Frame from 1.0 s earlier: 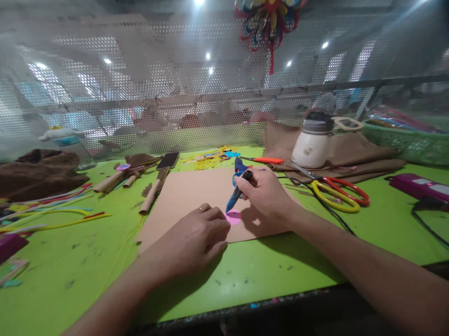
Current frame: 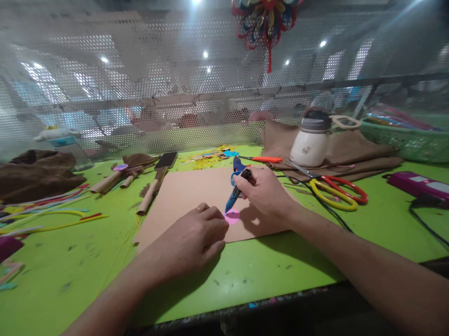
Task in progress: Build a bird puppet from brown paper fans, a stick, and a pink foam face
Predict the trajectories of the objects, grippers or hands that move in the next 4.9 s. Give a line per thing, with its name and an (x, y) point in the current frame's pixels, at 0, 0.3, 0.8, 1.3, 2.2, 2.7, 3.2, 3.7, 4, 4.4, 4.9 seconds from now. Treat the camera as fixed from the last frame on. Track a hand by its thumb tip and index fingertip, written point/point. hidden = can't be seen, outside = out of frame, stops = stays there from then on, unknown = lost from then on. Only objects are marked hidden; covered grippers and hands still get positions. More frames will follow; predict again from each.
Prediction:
black marker pen with blue tip: (236, 191) (236, 188) (248, 164) (246, 168) (236, 191) stops
left hand: (222, 240)/(225, 247) (222, 241)/(223, 248) (216, 244)/(215, 252) (215, 245)/(215, 251) (220, 245)/(224, 247) stops
right hand: (235, 177)/(243, 193) (237, 172)/(244, 186) (246, 154)/(254, 167) (242, 163)/(249, 175) (233, 176)/(242, 189) (233, 178)/(242, 192) (234, 179)/(243, 192) (234, 177)/(240, 189) (234, 177)/(241, 189) (235, 178)/(242, 190) (235, 176)/(240, 187)

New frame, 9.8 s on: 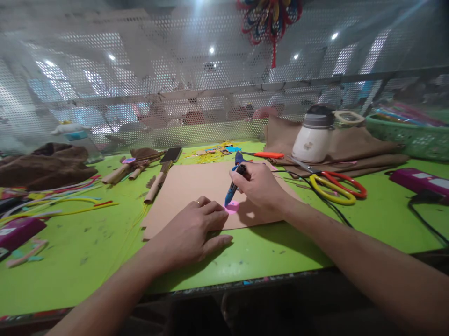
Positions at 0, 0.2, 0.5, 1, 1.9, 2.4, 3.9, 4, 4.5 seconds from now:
black marker pen with blue tip: (234, 186) (234, 186) (234, 184) (251, 157) (258, 153) (235, 184) (234, 187) (234, 187) (237, 183)
left hand: (234, 240)/(232, 228) (233, 240)/(232, 229) (233, 240)/(233, 228) (230, 241)/(222, 234) (230, 241)/(222, 237) (231, 239)/(230, 230) stops
right hand: (233, 174)/(241, 186) (234, 173)/(242, 185) (234, 170)/(243, 183) (253, 144)/(256, 159) (262, 136)/(266, 152) (233, 169)/(241, 182) (232, 172)/(241, 185) (232, 173)/(242, 187) (236, 169)/(238, 178)

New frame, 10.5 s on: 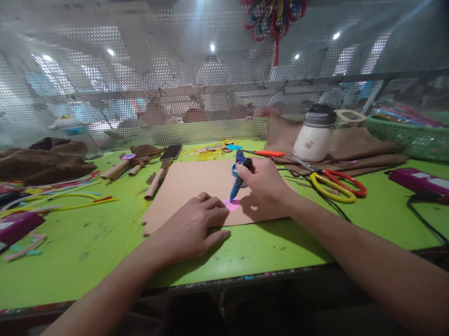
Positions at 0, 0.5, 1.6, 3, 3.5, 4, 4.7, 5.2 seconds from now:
black marker pen with blue tip: (239, 181) (238, 181) (238, 182) (246, 160) (255, 152) (237, 181) stops
right hand: (237, 167)/(240, 176) (237, 167)/(239, 176) (237, 168)/(244, 179) (243, 155)/(247, 165) (257, 138)/(262, 152) (234, 166)/(240, 176) (234, 169)/(243, 182) (234, 168)/(243, 181)

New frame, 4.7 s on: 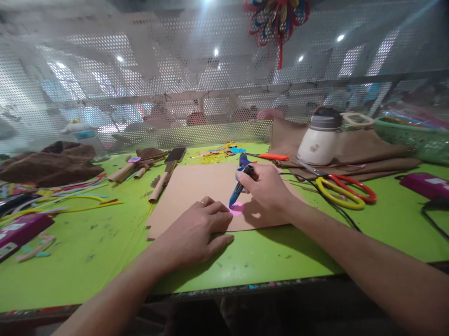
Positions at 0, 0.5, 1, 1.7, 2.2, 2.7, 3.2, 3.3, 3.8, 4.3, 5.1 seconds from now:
right hand: (239, 173)/(248, 187) (238, 172)/(248, 185) (239, 171)/(246, 182) (241, 170)/(244, 181) (240, 171)/(245, 183) (241, 168)/(245, 180) (242, 169)/(245, 179) (243, 168)/(245, 178) (241, 172)/(247, 182) (243, 169)/(245, 179) (243, 168)/(245, 178)

